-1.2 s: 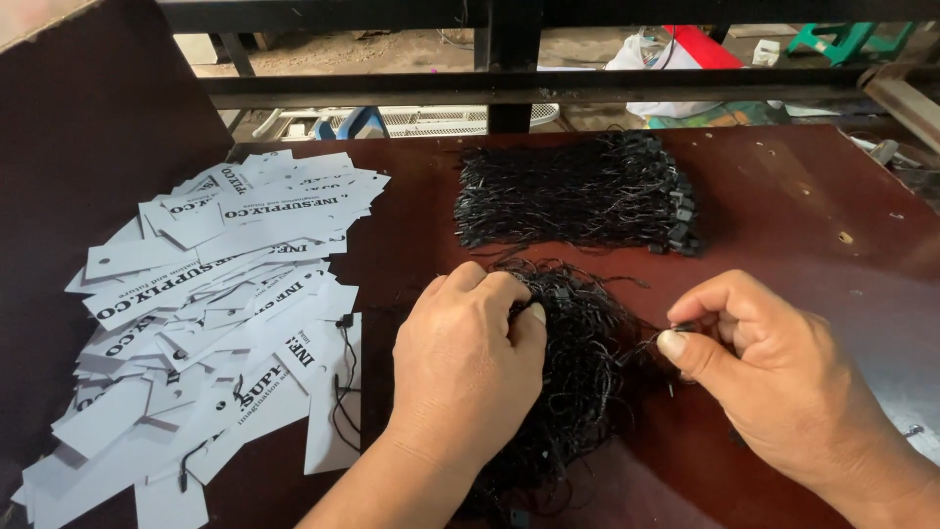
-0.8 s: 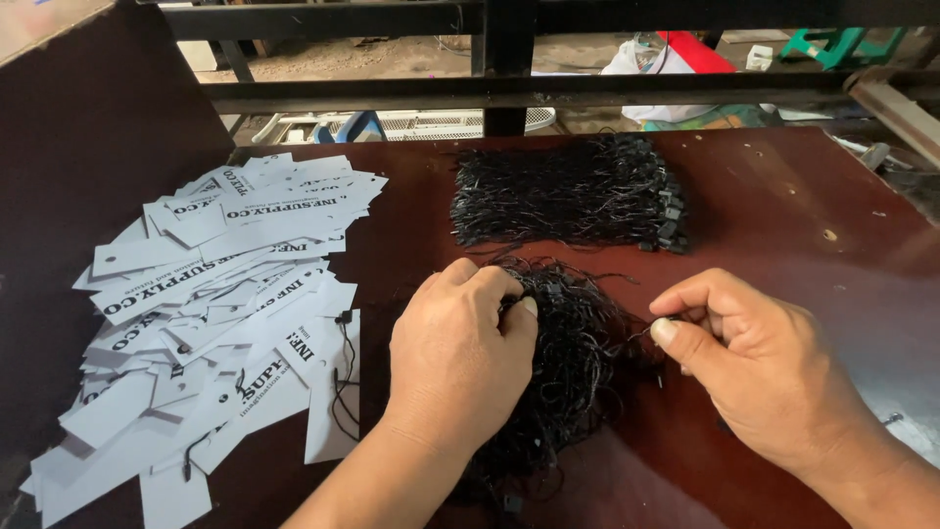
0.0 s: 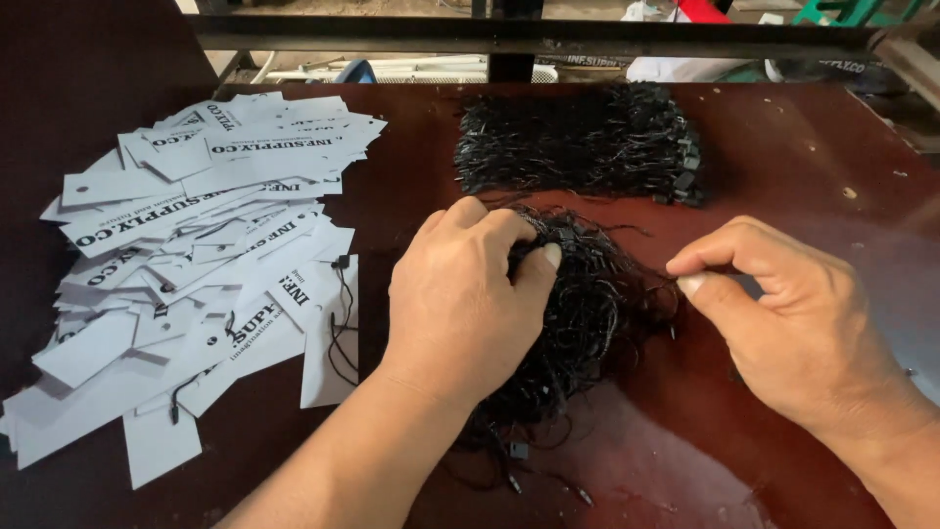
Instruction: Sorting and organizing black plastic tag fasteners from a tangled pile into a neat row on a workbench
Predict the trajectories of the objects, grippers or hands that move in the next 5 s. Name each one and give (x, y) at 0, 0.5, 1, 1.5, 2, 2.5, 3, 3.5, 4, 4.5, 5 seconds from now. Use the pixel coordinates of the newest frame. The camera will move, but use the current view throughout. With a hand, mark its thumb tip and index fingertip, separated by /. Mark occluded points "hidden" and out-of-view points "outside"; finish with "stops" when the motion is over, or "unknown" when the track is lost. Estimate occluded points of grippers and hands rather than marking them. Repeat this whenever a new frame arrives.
black string tag fastener: (654, 285) (672, 264) (664, 229) (722, 164) (617, 139) (646, 92) (604, 117) (591, 97) hidden hidden hidden
left hand: (549, 247)/(528, 241) (570, 266)/(530, 262) (654, 238)/(608, 127) (593, 213)/(587, 244) (479, 127)/(456, 157) (636, 43)/(624, 78) (473, 107)/(475, 133) (474, 94)/(474, 114) (455, 113)/(450, 112) (586, 267)/(563, 266) (575, 267)/(558, 261)
right hand: (693, 279)/(675, 274) (723, 246)/(710, 236) (717, 233)/(685, 218) (842, 142)/(849, 116) (753, 150)/(760, 133) (657, 141)/(618, 116) (745, 128)/(724, 116) (708, 88)/(717, 83) (745, 105)/(734, 90) (643, 315)/(641, 302) (710, 280)/(696, 268)

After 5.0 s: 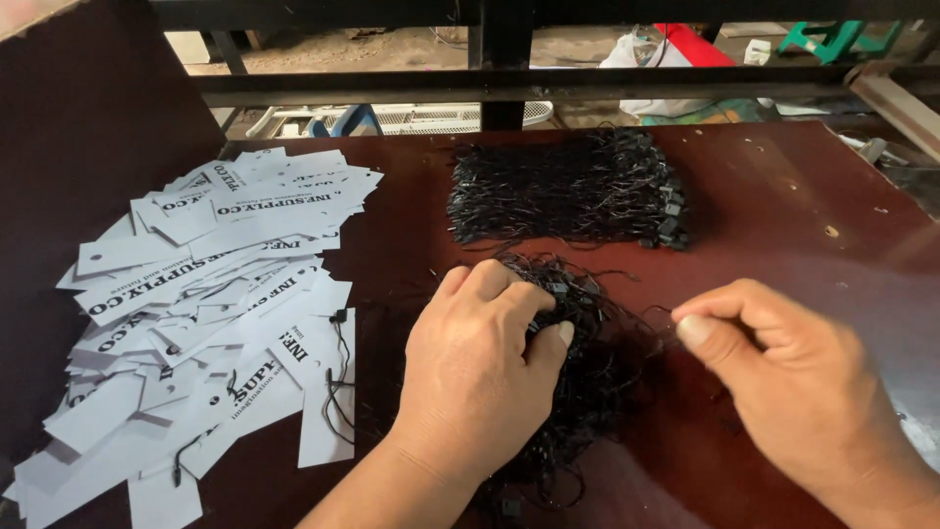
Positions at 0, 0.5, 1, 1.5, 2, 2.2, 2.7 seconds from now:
black string tag fastener: (654, 332) (647, 285) (708, 241) (664, 248) (671, 218) (633, 176) (573, 160)
left hand: (560, 325)/(543, 318) (681, 299)/(655, 234) (614, 301)/(603, 334) (542, 272)/(525, 297) (665, 243)/(651, 266) (536, 187)/(542, 206) (456, 175)/(473, 189)
right hand: (693, 331)/(680, 319) (666, 274)/(643, 266) (804, 172)/(797, 169) (788, 209)/(779, 221) (689, 196)/(685, 187) (732, 156)/(740, 161) (672, 151)/(679, 149)

